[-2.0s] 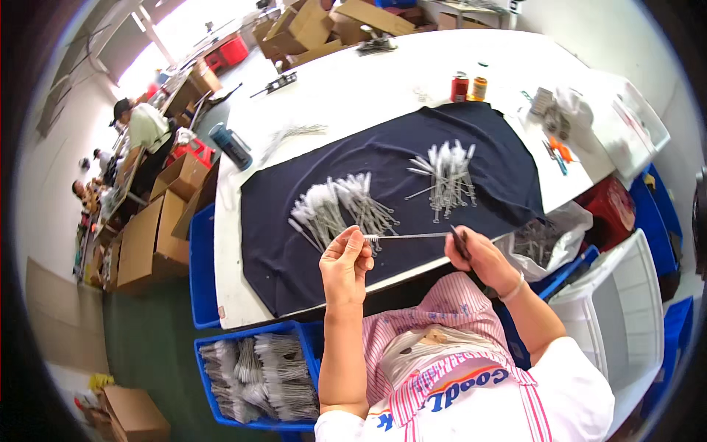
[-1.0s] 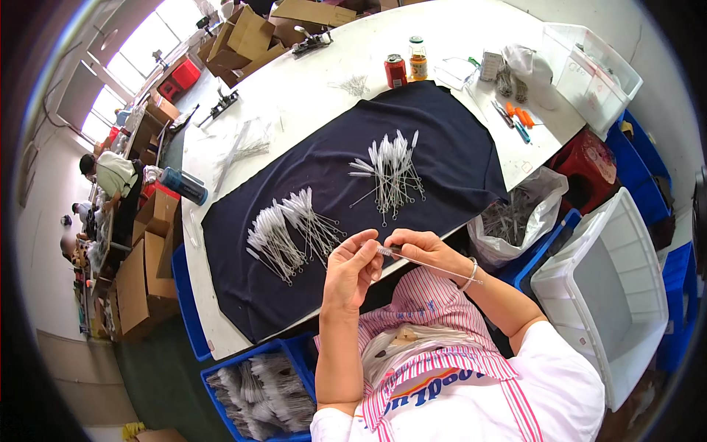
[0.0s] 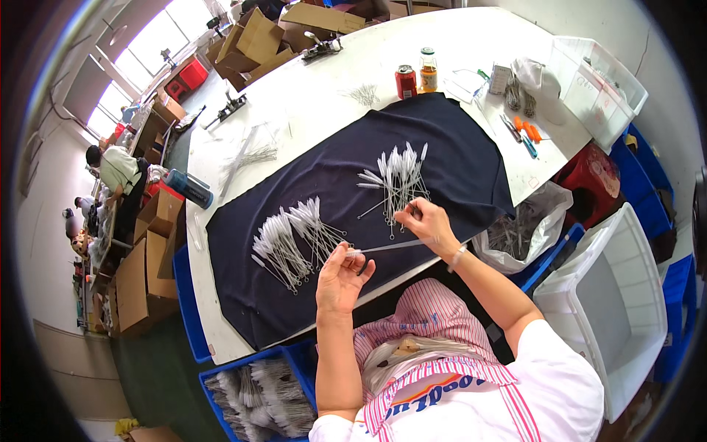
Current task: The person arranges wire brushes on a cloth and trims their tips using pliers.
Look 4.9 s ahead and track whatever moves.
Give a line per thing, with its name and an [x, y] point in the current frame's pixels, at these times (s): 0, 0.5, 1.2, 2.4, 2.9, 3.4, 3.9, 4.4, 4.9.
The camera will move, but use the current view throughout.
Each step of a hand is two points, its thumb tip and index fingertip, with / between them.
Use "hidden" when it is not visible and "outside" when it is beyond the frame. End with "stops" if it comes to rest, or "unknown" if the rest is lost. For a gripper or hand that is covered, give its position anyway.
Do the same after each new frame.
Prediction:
small black snips: [411, 211] [391, 203] [364, 236] [372, 236] [383, 226] [399, 198] [399, 234] [367, 248] [367, 250]
bunch of white wire brushes: [381, 249] [346, 269] [343, 273] [353, 271] [356, 277] [348, 276] [335, 267] [337, 280] [339, 279]
white wire brush: hidden [367, 205] [358, 243] [368, 242] [366, 248] hidden hidden hidden hidden
white wire brush: hidden hidden hidden hidden hidden [390, 195] [368, 241] [366, 249] [368, 253]
left hand: [339, 250]/[344, 246] [318, 236]/[324, 230] [319, 234]/[320, 243] [331, 241]/[330, 240] [333, 246]/[336, 255] [321, 244]/[324, 249] [321, 229]/[323, 223] [322, 252]/[320, 237] [327, 258]/[319, 239]
right hand: [398, 215]/[408, 215] [383, 213]/[386, 210] [368, 242]/[370, 228] [378, 243]/[381, 227] [376, 230]/[385, 228] [394, 201]/[405, 202] [388, 248]/[394, 249] [368, 252]/[374, 244] [373, 254]/[378, 247]

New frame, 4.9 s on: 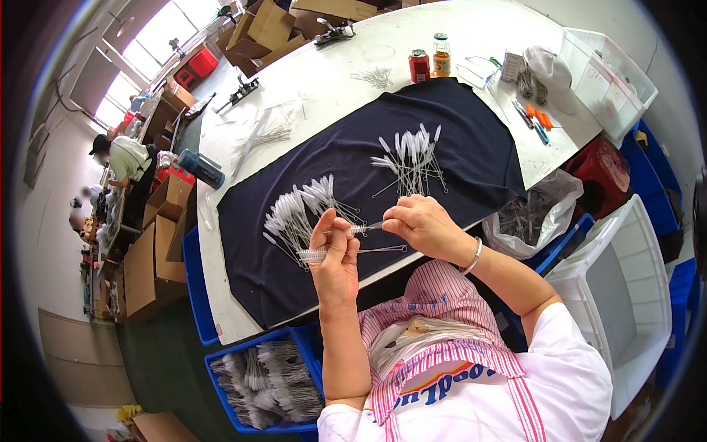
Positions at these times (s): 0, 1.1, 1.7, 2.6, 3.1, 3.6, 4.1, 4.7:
small black snips: [380, 224] [402, 186] [387, 208] [400, 171] [404, 175] [389, 214] [379, 223] [407, 178]
bunch of white wire brushes: [351, 252] [346, 268] [340, 251] [336, 260] [341, 257] [340, 252] [349, 256] [331, 258]
white wire brush: hidden [396, 185] [374, 220] [366, 247] hidden hidden hidden hidden
white wire brush: hidden hidden hidden [399, 171] [382, 166] [373, 225] [380, 224] hidden
left hand: [339, 230]/[332, 211] [323, 237]/[318, 225] [331, 214]/[329, 210] [310, 237]/[319, 232] [319, 227]/[323, 215] [328, 213]/[329, 212] [340, 222]/[340, 217] [318, 229]/[314, 216]
right hand: [385, 227]/[391, 221] [398, 193]/[407, 190] [384, 220]/[390, 208] [396, 175]/[405, 172] [399, 177]/[403, 174] [388, 227]/[391, 212] [386, 225]/[392, 220] [413, 179]/[411, 178]

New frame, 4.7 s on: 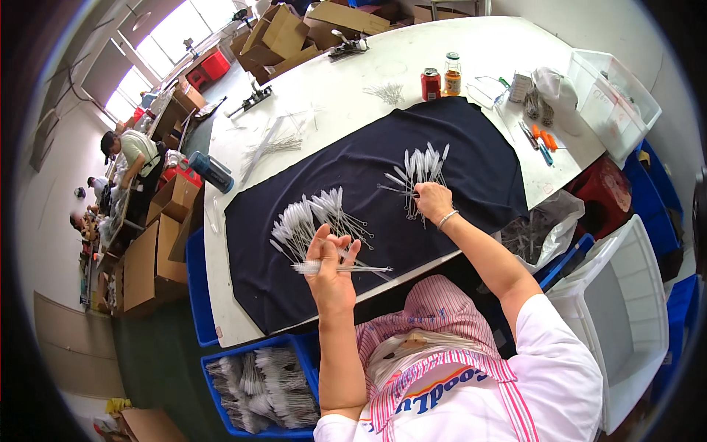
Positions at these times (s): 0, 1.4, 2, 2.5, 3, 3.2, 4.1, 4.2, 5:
small black snips: [415, 193] [402, 222] [392, 233] [392, 233] [395, 234] [394, 238] [395, 233] [395, 232] [403, 221]
bunch of white wire brushes: [340, 267] [352, 276] [356, 280] [354, 278] [350, 276] [352, 275] [357, 276] [357, 277] [356, 285]
white wire brush: [411, 191] [387, 231] [386, 240] [388, 239] [392, 240] [393, 240] [390, 238] [389, 237] hidden
left hand: [329, 239]/[326, 226] [350, 243]/[351, 238] [352, 250]/[353, 243] [358, 253]/[352, 246] [362, 253]/[357, 254] [368, 254]/[360, 256] [360, 247]/[355, 240] [358, 245]/[355, 241] [336, 252]/[337, 257]
right hand: [421, 195]/[419, 194] [407, 232]/[410, 213] [400, 239]/[399, 222] [397, 240]/[398, 229] [399, 238]/[401, 230] [399, 243]/[400, 236] [399, 240]/[402, 228] [399, 240]/[402, 226] [414, 193]/[420, 190]

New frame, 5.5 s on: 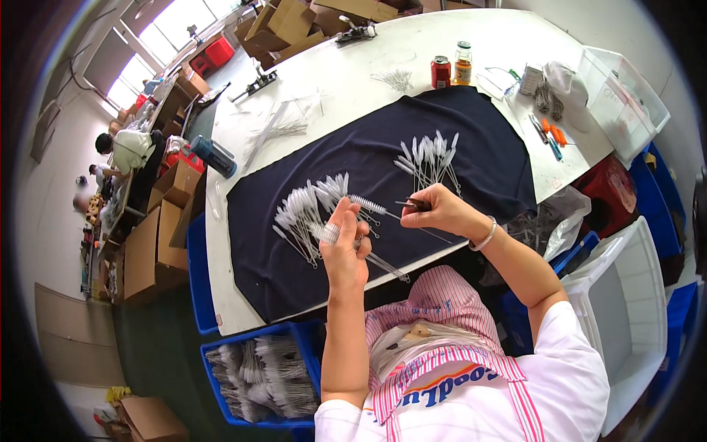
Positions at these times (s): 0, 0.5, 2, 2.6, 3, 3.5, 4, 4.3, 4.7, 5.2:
small black snips: [415, 204] [393, 219] [410, 209] [407, 231] [404, 222] [427, 186] [421, 167] [414, 196] [413, 212] [396, 205]
bunch of white wire brushes: [358, 251] [353, 255] [378, 241] [377, 265] [373, 255] [362, 240] [364, 240] [355, 230] [351, 235] [362, 233]
white wire brush: [395, 217] [386, 227] [409, 212] [409, 234] [404, 226] hidden hidden hidden hidden hidden
white wire brush: hidden hidden hidden hidden hidden [421, 182] [414, 155] [382, 190] [389, 211] [397, 205]
left hand: [349, 211]/[347, 201] [341, 216]/[347, 220] [366, 201]/[369, 210] [360, 225]/[363, 233] [358, 218]/[361, 226] [341, 207]/[344, 214] [349, 203]/[357, 201] [343, 191]/[344, 184] [347, 199]/[344, 192] [358, 200]/[356, 194]
right hand: [406, 220]/[411, 221] [396, 223]/[402, 212] [416, 214]/[422, 207] [415, 236]/[420, 225] [410, 225]/[416, 220] [427, 190]/[433, 188] [419, 167]/[419, 163] [401, 200]/[402, 197] [401, 223]/[404, 208] [402, 207]/[406, 201]

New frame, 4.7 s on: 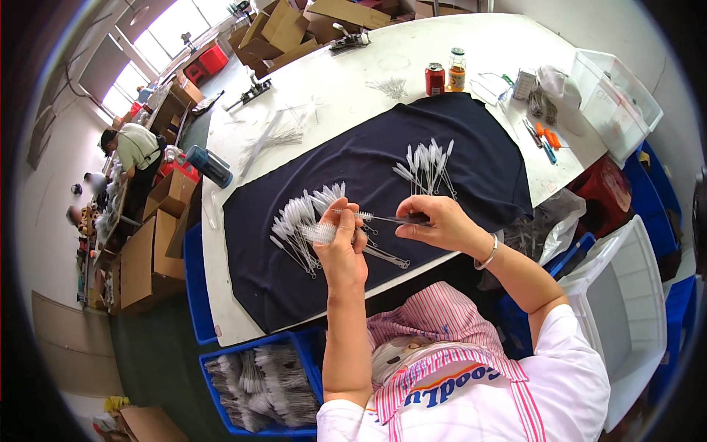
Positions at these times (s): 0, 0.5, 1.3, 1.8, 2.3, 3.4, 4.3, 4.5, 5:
small black snips: [413, 220] [396, 213] [394, 213] [395, 214] [423, 187] [411, 221] [417, 192] [418, 187] [415, 199]
bunch of white wire brushes: [351, 244] [363, 242] [367, 247] [369, 246] [359, 248] [362, 240] [363, 245] [356, 245] [354, 251]
white wire brush: hidden hidden hidden hidden [419, 188] [393, 228] [392, 218] [392, 221] hidden
left hand: [348, 208]/[344, 201] [358, 209]/[356, 203] [358, 210]/[359, 212] [363, 210]/[362, 213] [341, 215]/[344, 221] [360, 200]/[357, 195] [351, 210]/[348, 209] [343, 211]/[342, 211] [342, 211]/[341, 205]
right hand: [401, 231]/[404, 216] [402, 216]/[406, 209] [399, 218]/[406, 211] [400, 218]/[408, 212] [421, 194]/[428, 189] [401, 233]/[401, 232] [397, 210]/[401, 210] [408, 189]/[418, 186] [413, 203]/[410, 197]

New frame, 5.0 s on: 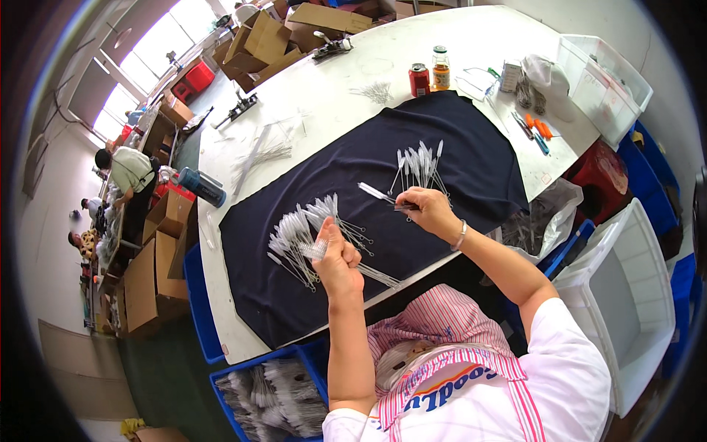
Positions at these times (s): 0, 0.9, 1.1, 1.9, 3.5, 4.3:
small black snips: [407, 204] [398, 213] [400, 198] hidden [387, 215] [412, 208]
bunch of white wire brushes: [349, 263] [344, 256] [343, 260] [339, 255] [367, 249] [351, 257]
white wire brush: [389, 200] [374, 232] [367, 230] hidden hidden hidden
white wire brush: hidden hidden hidden [365, 219] [390, 217] [377, 236]
left hand: [333, 225]/[332, 218] [332, 216]/[332, 219] [325, 220]/[326, 223] [333, 216]/[331, 220] [355, 208]/[353, 212] [335, 225]/[337, 230]
right hand: [405, 208]/[402, 203] [391, 222]/[400, 233] [395, 202]/[403, 197] [393, 190]/[407, 189] [394, 219]/[401, 213] [409, 212]/[417, 207]

